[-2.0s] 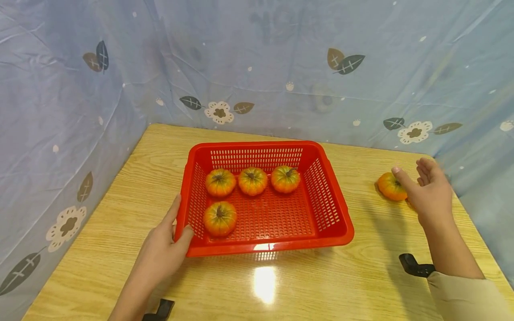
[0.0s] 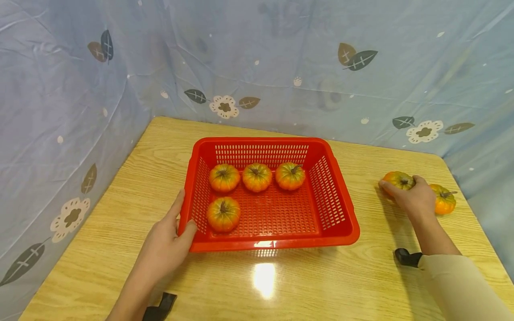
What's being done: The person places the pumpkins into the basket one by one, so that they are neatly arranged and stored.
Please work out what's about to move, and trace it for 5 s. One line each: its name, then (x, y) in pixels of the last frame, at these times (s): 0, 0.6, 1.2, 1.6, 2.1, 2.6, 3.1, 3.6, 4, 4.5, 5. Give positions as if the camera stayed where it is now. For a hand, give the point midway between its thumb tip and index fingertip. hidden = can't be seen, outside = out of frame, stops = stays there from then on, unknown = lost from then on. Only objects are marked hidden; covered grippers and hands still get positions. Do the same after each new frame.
small orange-green pumpkin: (398, 185) (393, 170) (375, 133) (345, 117) (298, 120) (262, 159) (255, 194) (253, 212) (255, 219) stops
right hand: (405, 179) (398, 164) (380, 124) (346, 108) (295, 116) (257, 160) (250, 198) (249, 216) (252, 222) stops

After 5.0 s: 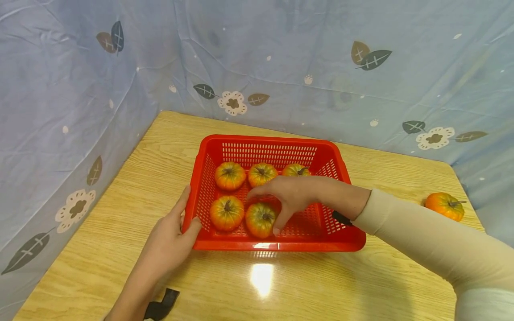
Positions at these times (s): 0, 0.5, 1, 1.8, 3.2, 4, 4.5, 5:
small orange pumpkin: (444, 208) (444, 208) (444, 208) (444, 208) (443, 206) (442, 206) (435, 192) (411, 169)
right hand: (259, 217) (262, 193) (308, 149) (442, 155) (457, 198) (452, 203) (446, 191) (416, 165)

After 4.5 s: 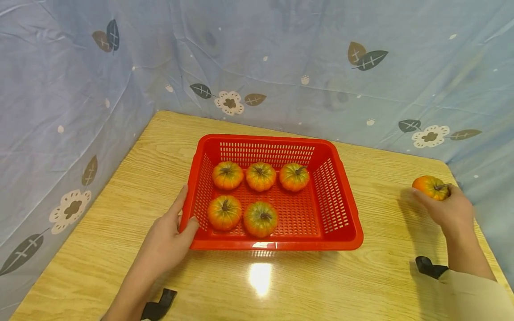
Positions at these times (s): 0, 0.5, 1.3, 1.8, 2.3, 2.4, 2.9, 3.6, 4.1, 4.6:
small orange pumpkin: (430, 190) (406, 167) (344, 161) (316, 174) (303, 192) (302, 194) (299, 200) (292, 210) stops
right hand: (440, 189) (411, 164) (344, 159) (314, 175) (301, 194) (300, 197) (297, 203) (290, 214) stops

